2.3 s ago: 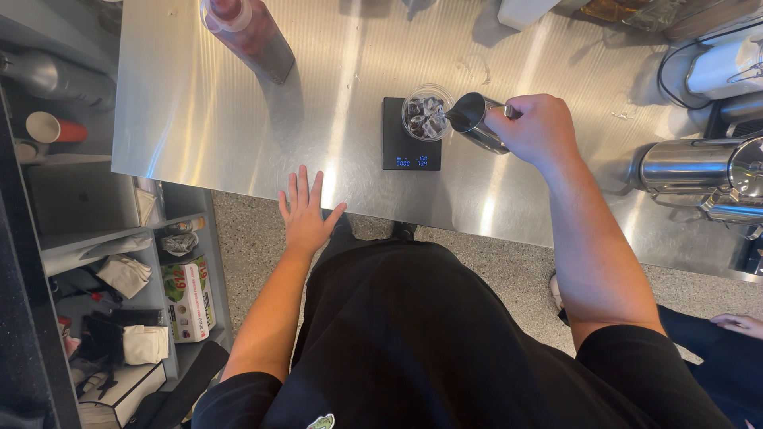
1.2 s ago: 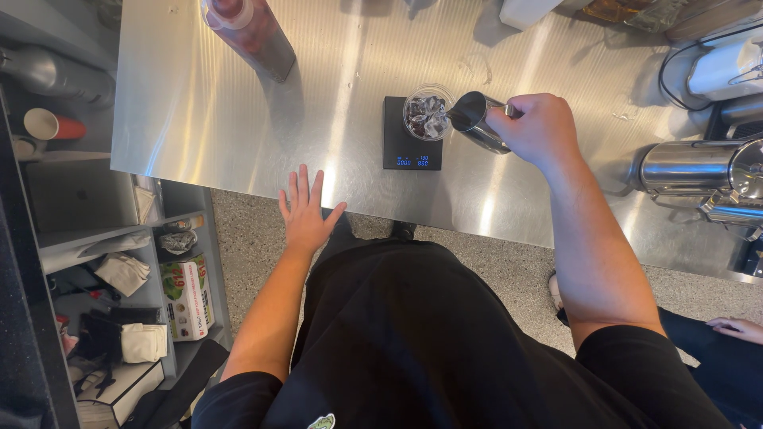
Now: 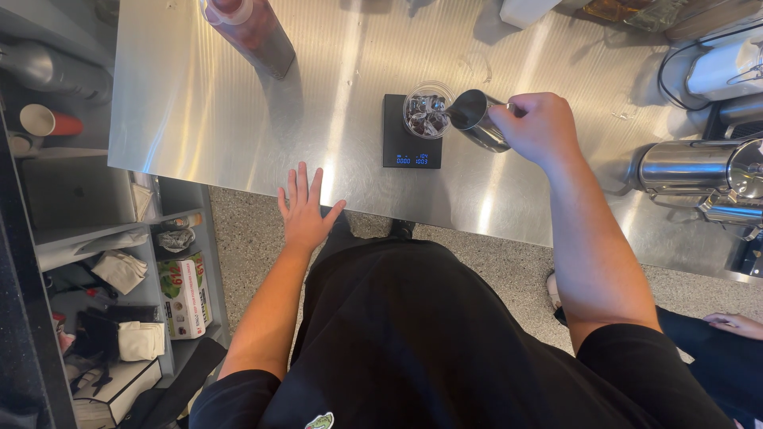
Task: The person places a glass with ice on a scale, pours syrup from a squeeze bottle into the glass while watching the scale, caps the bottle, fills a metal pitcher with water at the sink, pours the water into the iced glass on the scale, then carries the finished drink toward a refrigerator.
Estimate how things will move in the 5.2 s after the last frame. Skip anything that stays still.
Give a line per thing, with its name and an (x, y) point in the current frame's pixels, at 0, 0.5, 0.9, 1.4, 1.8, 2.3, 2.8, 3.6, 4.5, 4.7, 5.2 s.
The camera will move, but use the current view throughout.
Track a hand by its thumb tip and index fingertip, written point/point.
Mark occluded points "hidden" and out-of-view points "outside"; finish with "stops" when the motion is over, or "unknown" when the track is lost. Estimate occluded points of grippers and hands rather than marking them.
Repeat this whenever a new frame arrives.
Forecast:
small metal pitcher: (479, 119) (505, 117) stops
small steel espresso cup with handle: hidden hidden hidden hidden hidden hidden hidden (37, 357) (444, 158) (469, 126) (463, 109)
left hand: (343, 204)/(318, 171) (345, 203)/(318, 170) (347, 204)/(320, 174) (349, 226)/(320, 196) (310, 278)/(274, 266) outside outside (107, 338)/outside (434, 215)/(391, 130) (407, 216)/(375, 142) (372, 210)/(349, 147)
right hand: (496, 113)/(508, 128) (534, 125)/(535, 147) (520, 130)/(513, 139) (435, 196)/(446, 160) (430, 195)/(445, 156) (355, 242)/(352, 219) (316, 266)/(312, 248) (252, 288)/(235, 268) (473, 179)/(465, 181) (487, 151)/(482, 154) (483, 133)/(483, 133)

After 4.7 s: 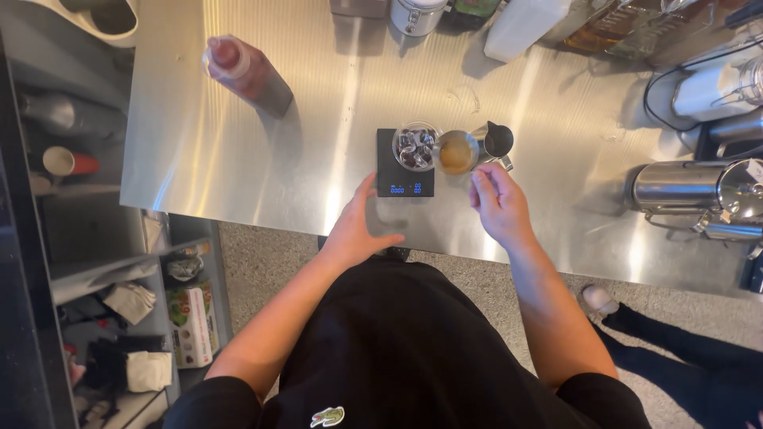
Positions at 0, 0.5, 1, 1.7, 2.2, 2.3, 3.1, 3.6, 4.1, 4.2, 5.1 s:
clear plastic cup with ice: (417, 147) (417, 147) (417, 147) (417, 147) (417, 147) (419, 144) (476, 223) (664, 366) outside outside outside
small steel espresso cup with handle: (457, 153) (450, 137) (446, 133) (446, 131) (469, 143) (488, 175) (486, 194) (486, 194) hidden hidden hidden
left hand: (401, 240)/(368, 170) (368, 235)/(344, 176) (365, 233)/(345, 181) (371, 228)/(352, 179) (413, 191)/(383, 121) (422, 183)/(398, 111) (481, 258)/(483, 193) (661, 401)/(684, 345) outside outside outside
right hand: (476, 176)/(472, 178) (471, 158)/(471, 158) (459, 155)/(464, 153) (452, 166)/(457, 161) (470, 173)/(472, 173) (487, 198)/(479, 202) (494, 269)/(500, 265) (620, 382)/(612, 375) outside outside outside

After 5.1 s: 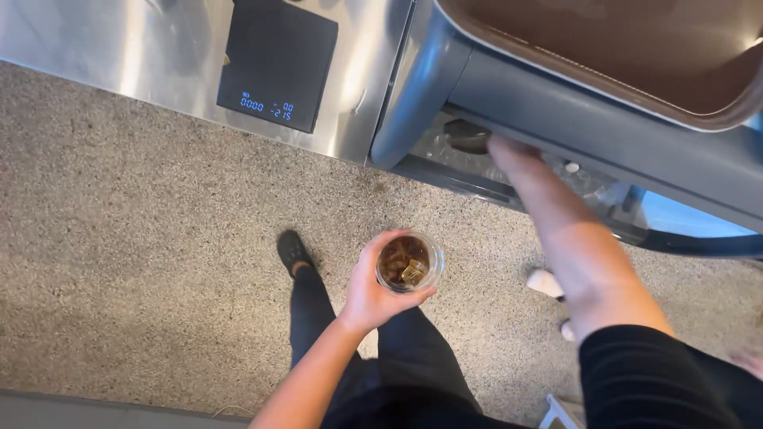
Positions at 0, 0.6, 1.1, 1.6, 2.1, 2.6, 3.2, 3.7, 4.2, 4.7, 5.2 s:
clear plastic cup with ice: (408, 262) (445, 207) (483, 134) (475, 142) (478, 138) (475, 134) (479, 134) (514, 155) (690, 370) outside outside
metal ice scoop: (469, 136) (498, 143) (641, 171) (592, 154) (594, 159) (600, 156) (609, 153) (561, 162) (634, 196) hidden hidden
left hand: (431, 293)/(398, 232) (463, 233)/(421, 173) (496, 154)/(478, 106) (481, 153)/(470, 124) (489, 151)/(480, 125) (492, 140)/(475, 119) (485, 153)/(472, 111) (516, 188)/(503, 124) (637, 400)/(690, 320) outside outside
right hand: (469, 145)/(469, 140) (485, 128)/(483, 121) (591, 142)/(587, 140) (564, 142)/(565, 136) (565, 149)/(562, 160) (577, 161)/(581, 147) (568, 157)/(566, 158) (515, 154)/(526, 144) (479, 334)/(487, 326) outside outside

